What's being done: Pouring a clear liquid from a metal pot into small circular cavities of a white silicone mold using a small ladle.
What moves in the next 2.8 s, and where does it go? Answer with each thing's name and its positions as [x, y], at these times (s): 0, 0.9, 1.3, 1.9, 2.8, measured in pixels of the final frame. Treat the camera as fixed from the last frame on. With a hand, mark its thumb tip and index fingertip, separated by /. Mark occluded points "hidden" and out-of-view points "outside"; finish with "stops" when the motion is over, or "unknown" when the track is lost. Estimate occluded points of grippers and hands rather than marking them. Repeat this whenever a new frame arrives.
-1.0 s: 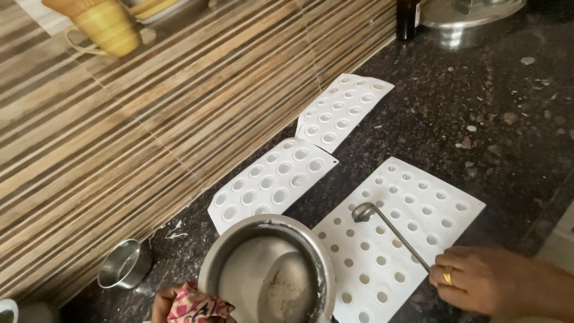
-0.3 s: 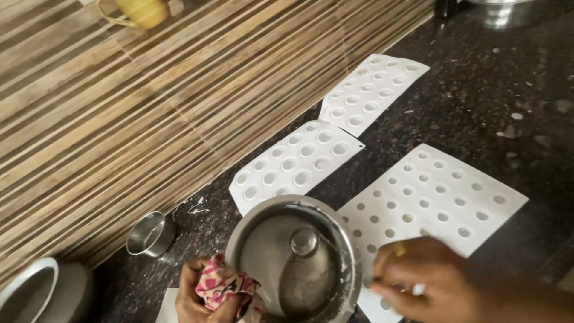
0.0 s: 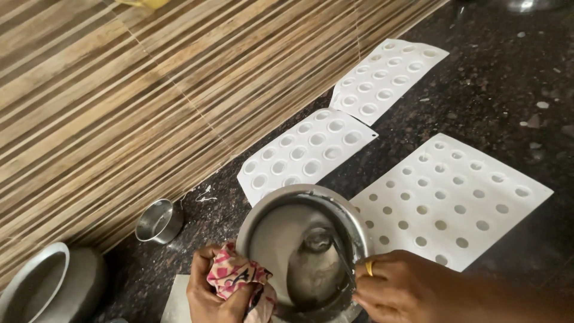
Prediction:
small steel ladle: [330, 242] [329, 228] [404, 171] stops
steel pot with flat rim: [303, 251] [297, 254] [292, 253] stops
pink patterned cloth: [239, 278] [229, 278] [225, 278] stops
left hand: [246, 279]/[229, 254] [239, 278]/[220, 254] [234, 277]/[214, 256] [233, 279]/[211, 258] [232, 279]/[210, 259]
right hand: [363, 312]/[370, 307] [373, 179]/[381, 196] [461, 118]/[464, 134] [435, 166]/[438, 175] [437, 188]/[440, 195]

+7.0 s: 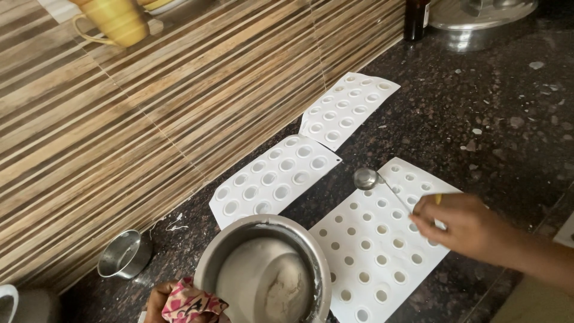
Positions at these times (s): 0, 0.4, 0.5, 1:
small steel ladle: [380, 181] [314, 213] [293, 260] [288, 300]
right hand: [417, 223]/[423, 223] [397, 212]/[392, 222] [360, 253]/[360, 262] [382, 235]/[368, 230]

